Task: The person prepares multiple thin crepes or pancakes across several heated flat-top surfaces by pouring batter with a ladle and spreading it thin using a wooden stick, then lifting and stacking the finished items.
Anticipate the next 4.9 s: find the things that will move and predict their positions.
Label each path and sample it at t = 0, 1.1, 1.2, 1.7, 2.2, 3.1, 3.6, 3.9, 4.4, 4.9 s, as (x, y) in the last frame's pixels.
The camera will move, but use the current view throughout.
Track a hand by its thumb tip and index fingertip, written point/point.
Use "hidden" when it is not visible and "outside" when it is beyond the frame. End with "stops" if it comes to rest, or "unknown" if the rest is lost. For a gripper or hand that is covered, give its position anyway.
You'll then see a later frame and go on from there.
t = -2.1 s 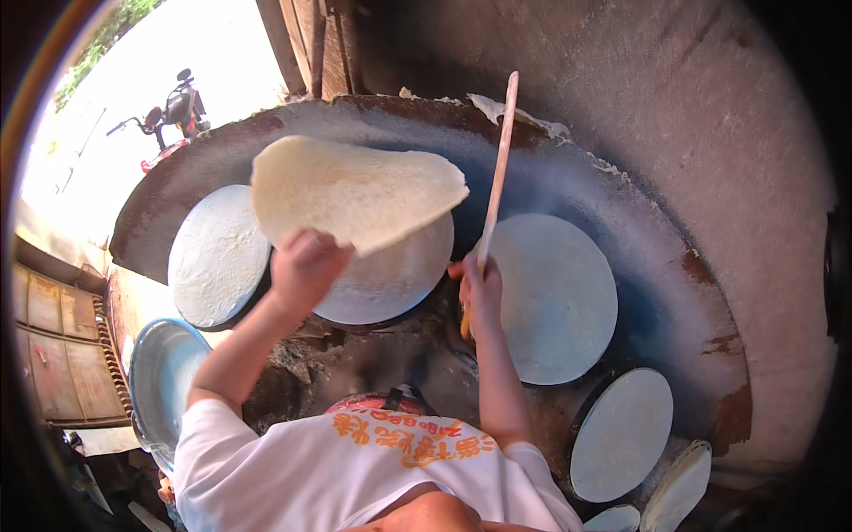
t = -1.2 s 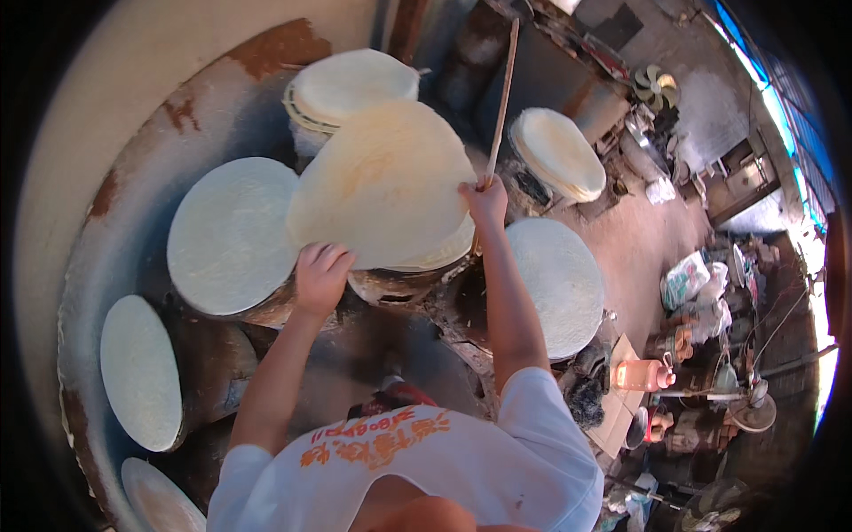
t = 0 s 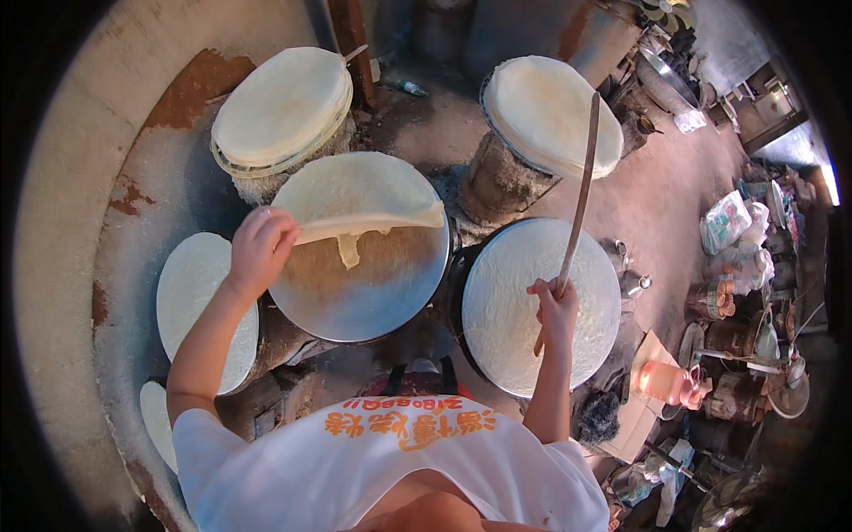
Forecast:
large thin round crepe: (357, 197) (359, 248) (367, 258) (239, 145) (292, 105) stops
long flat wooden stick: (576, 229) (504, 182) (501, 160) (347, 39) (362, 49) (322, 203) (348, 224) (179, 354) (146, 359) (145, 352)
dark wiping rag: (598, 416) (598, 416) (598, 416) hidden hidden (610, 422) (613, 391) (389, 273) (331, 258) (314, 269)
left hand: (299, 232)/(293, 228) (293, 193)/(286, 188) (286, 224)/(280, 217) (145, 115)/(146, 118) (218, 169)/(219, 152) (387, 293)/(408, 276) (451, 348)/(464, 327) (329, 392)/(333, 373) (236, 379)/(237, 363) (231, 362)/(232, 345)
right hand: (540, 281)/(548, 289) (475, 261)/(492, 269) (467, 256)/(484, 258) (339, 92)/(357, 81) (352, 95)/(342, 91) (599, 405)/(620, 397) (619, 398)/(625, 384) (403, 291)/(400, 264) (325, 251)/(331, 247) (308, 256)/(307, 257)

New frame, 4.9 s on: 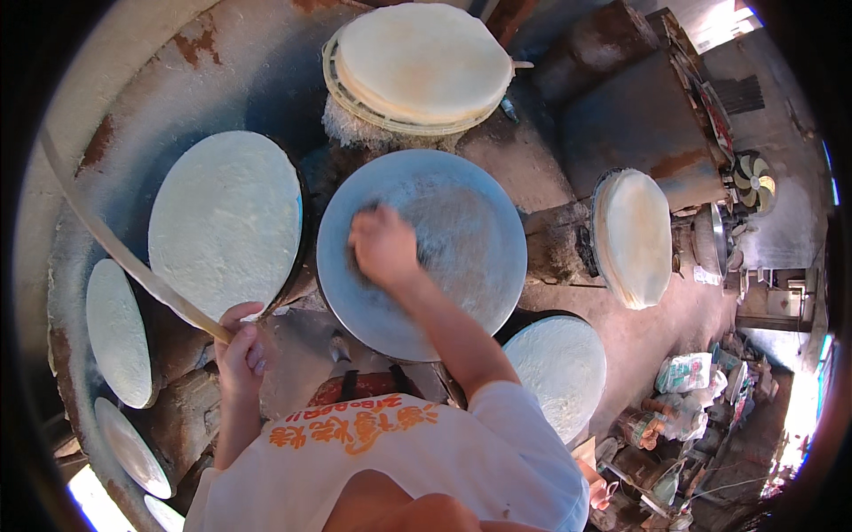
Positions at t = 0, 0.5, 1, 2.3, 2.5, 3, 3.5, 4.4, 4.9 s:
long flat wooden stick: (133, 266) (135, 282) (135, 317) outside outside outside outside (480, 493) (278, 498)
dark wiping rag: (367, 253) (371, 180) (440, 203) (150, 493) (135, 486) (128, 483) (181, 522) (540, 485) hidden
left hand: (245, 328)/(252, 306) (259, 329)/(264, 309) (263, 358)/(265, 334) outside outside outside outside (464, 517)/(468, 505) (362, 526)/(350, 514)
right hand: (373, 240)/(371, 241) (357, 199)/(364, 194) (421, 201)/(428, 201) (159, 484)/(159, 481) (150, 471)/(150, 471) (141, 460)/(142, 457) (188, 490)/(186, 489) (547, 481)/(555, 482) outside/(325, 529)

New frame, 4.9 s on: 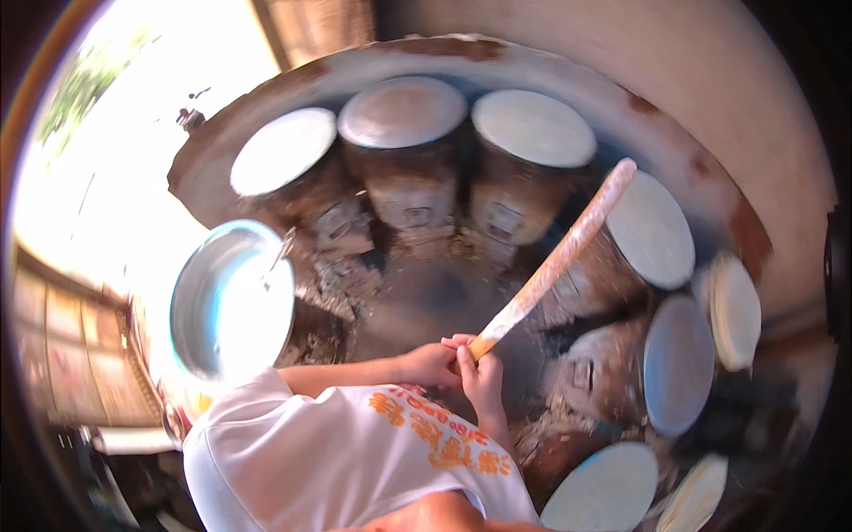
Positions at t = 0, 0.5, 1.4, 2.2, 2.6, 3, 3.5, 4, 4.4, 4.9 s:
long flat wooden stick: (543, 277) (296, 238) (289, 274) (201, 218) (274, 205) (543, 142) (641, 418) (671, 405) (688, 386) (679, 394)
metal ladle with blue handle: (280, 257) (281, 274) (263, 276) (147, 222) (213, 183) (523, 100) (722, 341) (704, 380) (711, 351) (702, 314)
left hand: (470, 382)/(474, 366) (302, 269)/(298, 273) (267, 276)/(267, 276) (148, 239)/(150, 253) (216, 200)/(211, 200) (501, 113)/(498, 107) (708, 332)/(704, 331) (678, 365)/(698, 371) (681, 338)/(698, 344) (689, 316)/(697, 316)
right hand: (471, 345)/(467, 335) (333, 242)/(318, 234) (301, 274)/(298, 274) (231, 227)/(223, 230) (305, 237)/(295, 232) (510, 219)/(526, 208) (616, 407)/(625, 415) (638, 382)/(648, 392) (648, 381)/(661, 387) (653, 382)/(661, 386)

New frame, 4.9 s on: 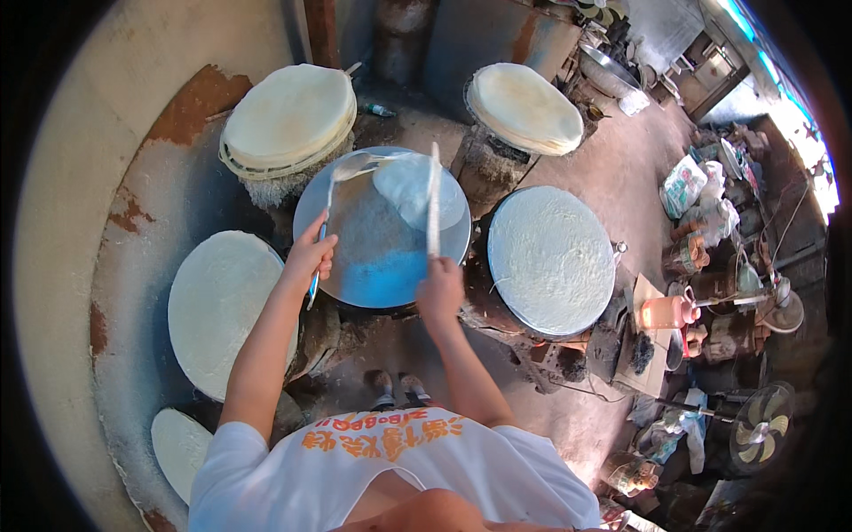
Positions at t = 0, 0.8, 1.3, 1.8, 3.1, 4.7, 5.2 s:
long flat wooden stick: (434, 219) (375, 221) (386, 229) (404, 195) (443, 270) (460, 249) (449, 235)
metal ladle with blue handle: (326, 215) (321, 243) (325, 265) (283, 275) (290, 311) (370, 305) (373, 268)
left hand: (333, 239)/(327, 214) (323, 287)/(331, 299) (341, 307)/(338, 283) (319, 325)/(299, 298) (316, 366)/(312, 347) (354, 341)/(354, 376) (373, 285)/(373, 281)
right hand: (429, 269)/(430, 253) (425, 250)/(410, 238) (448, 236)/(431, 226) (445, 200)/(431, 194) (475, 317)/(464, 301) (493, 303)/(489, 289) (504, 281)/(499, 271)

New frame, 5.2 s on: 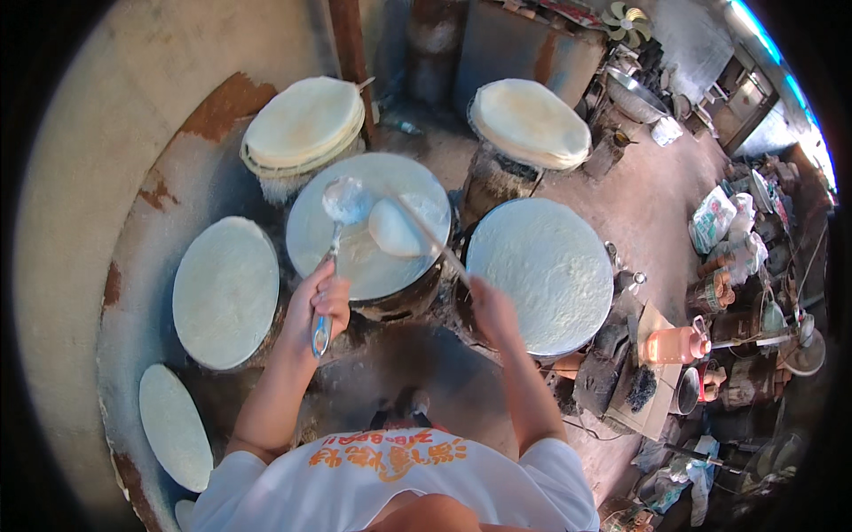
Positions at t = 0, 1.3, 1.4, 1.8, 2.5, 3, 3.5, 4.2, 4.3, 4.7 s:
long flat wooden stick: (433, 239) (332, 279) (316, 296) (247, 476) (225, 504) (199, 511) (204, 524) outside (192, 515) outside
metal ladle with blue handle: (334, 247) (243, 384) (225, 432) outside (195, 531) outside outside outside outside outside
left hand: (331, 263)/(332, 259) (243, 404)/(253, 431) (230, 455)/(243, 479) outside outside outside outside outside outside outside
right hand: (483, 290)/(480, 280) (379, 331)/(376, 312) (361, 341)/(359, 324) (296, 490)/(279, 473) (255, 517)/(244, 510) (237, 519)/(223, 514) (238, 529)/(224, 524) (224, 524)/(215, 525) (217, 506)/(209, 508) (220, 526)/outside

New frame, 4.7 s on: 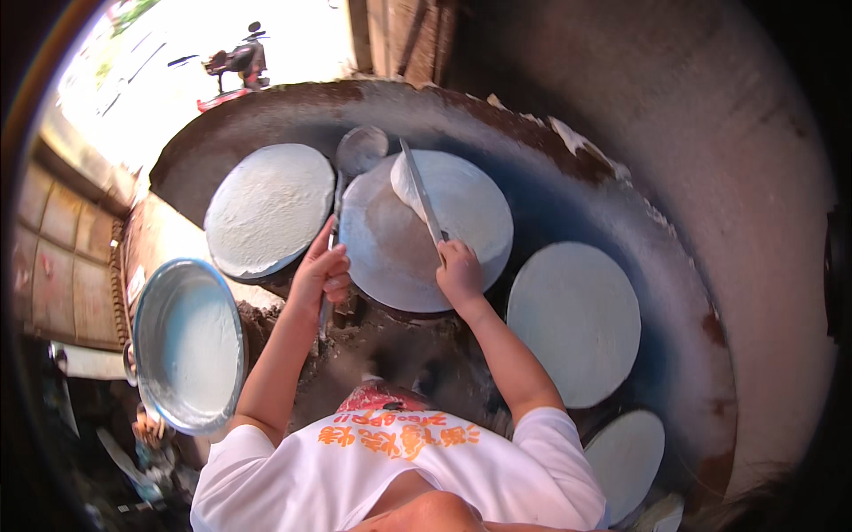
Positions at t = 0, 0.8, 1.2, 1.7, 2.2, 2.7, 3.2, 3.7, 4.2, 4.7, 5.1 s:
long flat wooden stick: (426, 206) (454, 190) (428, 189) (434, 242) (439, 266) (339, 263) (401, 309) (460, 318) (479, 277) (483, 297) (472, 292)
metal ladle with blue handle: (337, 206) (339, 216) (324, 215) (308, 262) (346, 296) (247, 262) (227, 290) (295, 280) (381, 267) (408, 246) (402, 242)
left hand: (341, 248)/(336, 219) (354, 268)/(330, 237) (341, 270)/(315, 241) (330, 309)/(309, 278) (355, 343)/(341, 309) (236, 310)/(249, 275) (218, 349)/(231, 300) (286, 349)/(294, 293) (366, 330)/(368, 277) (394, 253)/(393, 255) (403, 247)/(392, 255)
right hand: (448, 262)/(442, 245) (480, 233)/(469, 223) (472, 227)/(459, 215) (500, 258)/(484, 245) (501, 309)/(489, 293) (334, 289)/(338, 286) (380, 327)/(389, 315) (449, 354)/(455, 340) (476, 329)/(485, 314) (488, 349)/(495, 336) (484, 352)/(489, 340)

